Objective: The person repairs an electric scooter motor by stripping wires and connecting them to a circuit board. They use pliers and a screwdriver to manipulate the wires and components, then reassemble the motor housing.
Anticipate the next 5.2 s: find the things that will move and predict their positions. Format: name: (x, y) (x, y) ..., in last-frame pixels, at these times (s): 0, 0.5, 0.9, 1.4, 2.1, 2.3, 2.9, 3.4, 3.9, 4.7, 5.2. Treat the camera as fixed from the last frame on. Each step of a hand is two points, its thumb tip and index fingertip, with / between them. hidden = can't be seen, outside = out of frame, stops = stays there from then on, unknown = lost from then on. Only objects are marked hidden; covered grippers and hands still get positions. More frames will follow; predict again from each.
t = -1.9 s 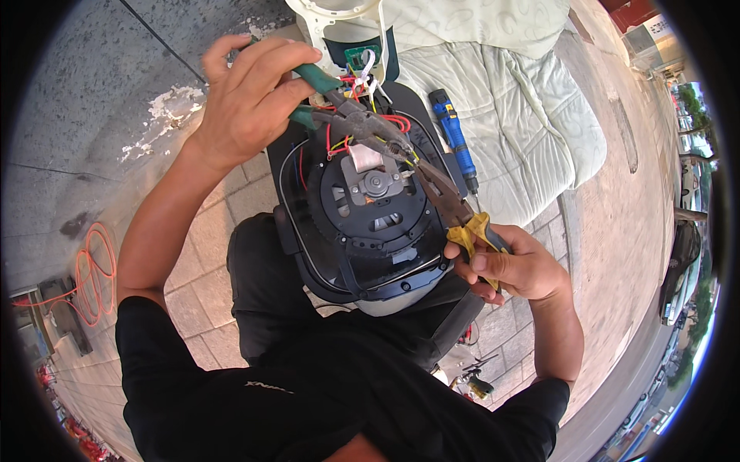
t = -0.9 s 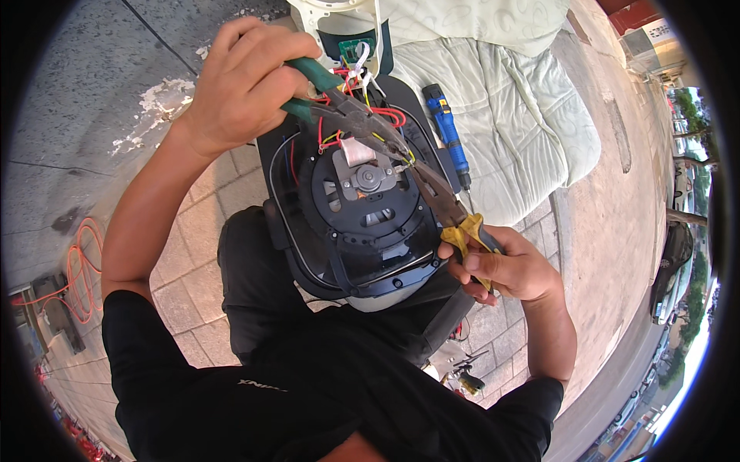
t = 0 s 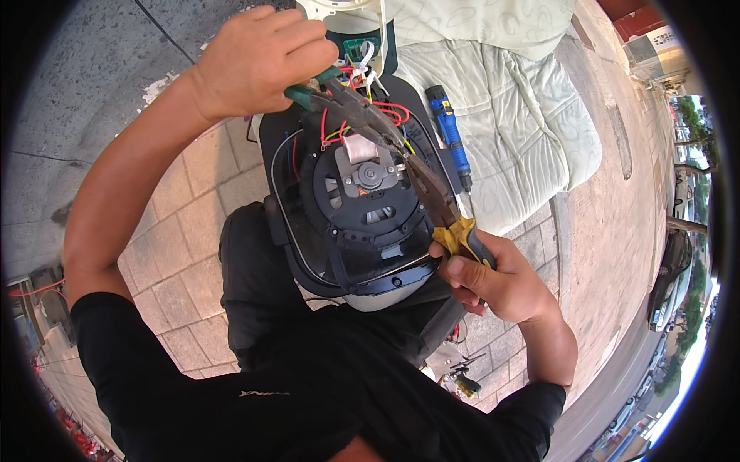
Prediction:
green-handled pliers: (333, 96) (341, 83) (342, 83) (345, 90) (345, 94) (203, 51) (270, 45) (286, 50) (287, 74) (264, 89) (275, 86)
yellow-handled long-nose pliers: (450, 226) (455, 223) (455, 223) (459, 228) (461, 232) (528, 270) (522, 207) (511, 194) (500, 196) (506, 203) (499, 200)
white wire: hidden hidden hidden hidden hidden (286, 68) (337, 53) (339, 53) (326, 58) (306, 63) (308, 60)
left hand: (295, 74)/(318, 58) (313, 60)/(332, 44) (315, 65)/(334, 49) (314, 71)/(338, 55) (316, 74)/(339, 60) (209, 45)/(219, 25) (267, 67)/(261, 35) (276, 74)/(270, 47) (288, 103)/(275, 77) (285, 101)/(277, 83) (285, 97)/(277, 76)
right hand: (450, 261)/(434, 255) (452, 259)/(438, 255) (455, 263)/(443, 258) (458, 266)/(446, 261) (462, 271)/(453, 268) (509, 296)/(500, 287) (506, 230)/(504, 218) (497, 212)/(501, 206) (485, 207)/(493, 200) (493, 214)/(504, 205) (487, 213)/(498, 208)

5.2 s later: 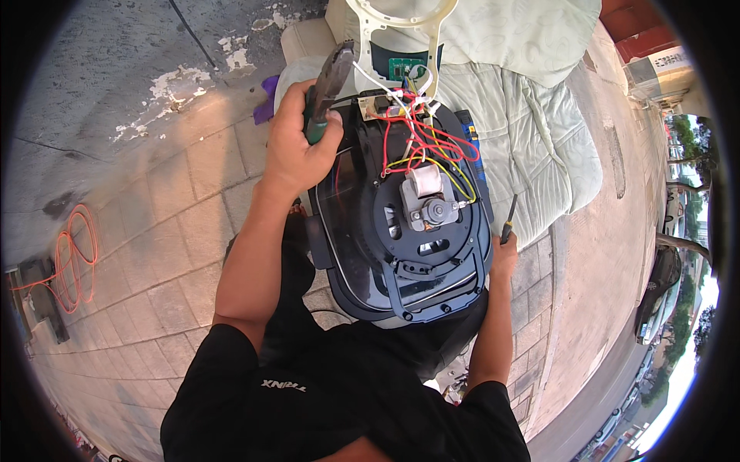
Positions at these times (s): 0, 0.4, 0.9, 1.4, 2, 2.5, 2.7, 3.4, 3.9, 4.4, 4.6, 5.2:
green-handled pliers: (323, 98) (317, 94) (272, 77) (310, 74) (312, 89) stops
yellow-handled long-nose pliers: (509, 223) (506, 225) (509, 224) (509, 222) (510, 221) (521, 274) (506, 322) (477, 354) (472, 358) (464, 365) (470, 379) (475, 386)
white wire: (375, 80) (408, 81) (408, 81) (408, 81) (408, 81) hidden hidden hidden hidden hidden hidden hidden
small metal wire terminal: hidden hidden hidden hidden hidden (529, 213) (510, 256) (473, 299) (475, 300) (487, 307) (502, 317) (512, 327)
left hand: (333, 112)/(328, 88) (320, 116)/(321, 73) (286, 89)/(276, 72) (318, 95)/(302, 85) (319, 84)/(307, 74) (368, 135)/(365, 102) (485, 301)/(496, 269) (495, 363)/(510, 338) (491, 358)/(505, 331) (496, 364)/(510, 333) (497, 367)/(515, 331) (503, 374)/(520, 333)
right hand: (498, 235)/(507, 230) (495, 236)/(505, 232) (496, 235)/(506, 232) (497, 236)/(507, 229) (500, 236)/(508, 227) (509, 290)/(531, 266) (490, 338)/(515, 310) (467, 371)/(481, 347) (459, 375)/(463, 355) (450, 391)/(436, 375) (469, 401)/(437, 395) (480, 400)/(459, 418)

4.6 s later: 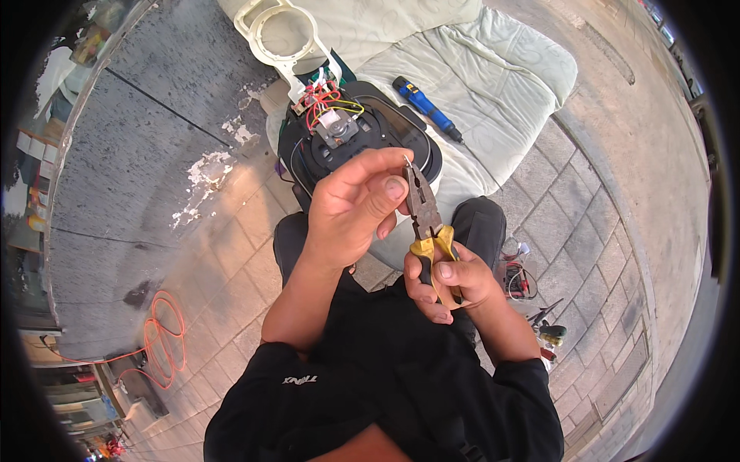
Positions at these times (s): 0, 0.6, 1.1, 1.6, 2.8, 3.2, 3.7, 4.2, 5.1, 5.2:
yellow-handled long-nose pliers: (431, 240) (442, 247) (451, 251) (448, 241) (500, 122) (503, 140) (500, 140) stops
small metal wire terminal: (406, 159) (426, 165) (438, 171) (437, 161) (491, 86) (499, 109) (495, 110) stops
left hand: (397, 186)/(408, 156) (420, 197)/(424, 159) (430, 201)/(433, 164) (418, 191)/(428, 162) (325, 96)/(320, 96) (335, 108)/(331, 95) (330, 110)/(329, 96) (327, 111)/(326, 98) stops
right hand: (444, 267)/(409, 271) (468, 269)/(444, 293) (472, 271)/(453, 297) (464, 261)/(442, 281) (493, 132)/(496, 140) (495, 148)/(497, 160) (491, 147)/(494, 160) stops

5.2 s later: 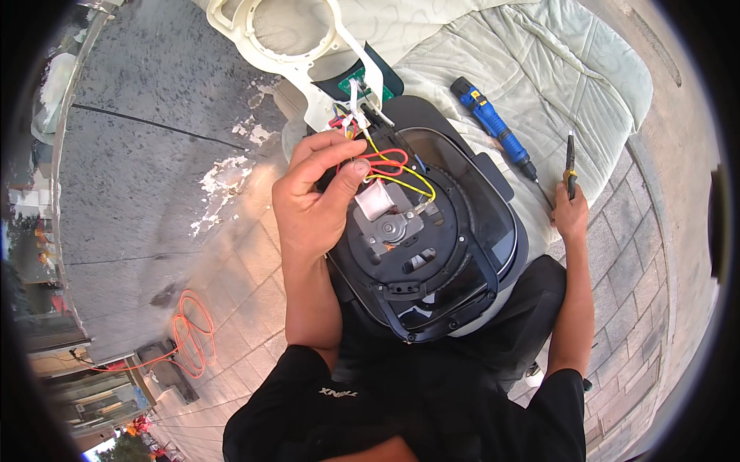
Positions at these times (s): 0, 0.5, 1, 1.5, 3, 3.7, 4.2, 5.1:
yellow-handled long-nose pliers: (570, 173) (569, 174) (570, 174) (570, 174) (568, 170) (559, 171) stops
small metal wire terminal: (570, 133) (570, 133) (570, 134) (570, 135) (567, 131) (554, 129) (552, 126) (548, 126)
left hand: (364, 168)/(359, 147) (365, 168)/(358, 145) (362, 168)/(356, 144) (368, 161)/(357, 133) (371, 167)/(365, 151) (349, 170)/(344, 154) (351, 168)/(344, 152) (367, 166)/(361, 151)
right hand: (561, 182)/(560, 193) (561, 184)/(560, 191) (561, 183)/(560, 192) (561, 182)/(560, 190) (560, 180)/(561, 192) (552, 184)/(556, 182) (550, 186)/(549, 184) (547, 184)/(546, 180)

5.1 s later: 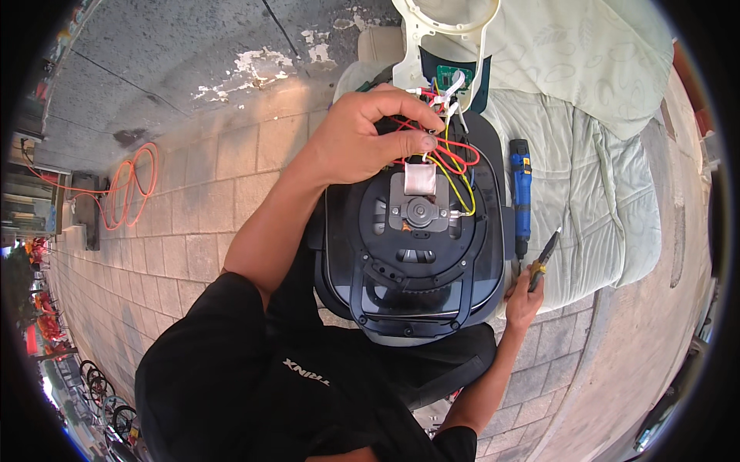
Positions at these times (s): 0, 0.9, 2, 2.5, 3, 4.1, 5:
left hand: (428, 146)/(433, 130) (426, 148)/(433, 131) (418, 145)/(422, 128) (418, 144)/(422, 127) (418, 146)/(419, 130) (412, 146)/(410, 131) (410, 145)/(410, 128)

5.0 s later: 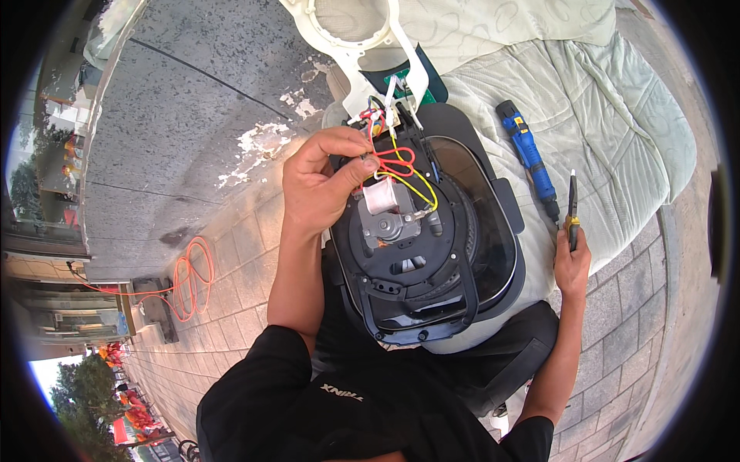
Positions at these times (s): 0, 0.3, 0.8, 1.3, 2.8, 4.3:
yellow-handled long-nose pliers: (572, 221) (573, 220) (573, 219) (576, 219) (596, 209) (583, 221)
left hand: (374, 167)/(363, 153) (374, 168)/(365, 155) (376, 169)/(368, 155) (385, 163)/(382, 145) (331, 119)/(336, 105) (305, 123)/(311, 110)
right hand: (565, 231)/(565, 228) (564, 232)/(564, 229) (565, 231)/(564, 229) (566, 232)/(567, 228) (588, 227)/(600, 220) (576, 238)/(592, 238)

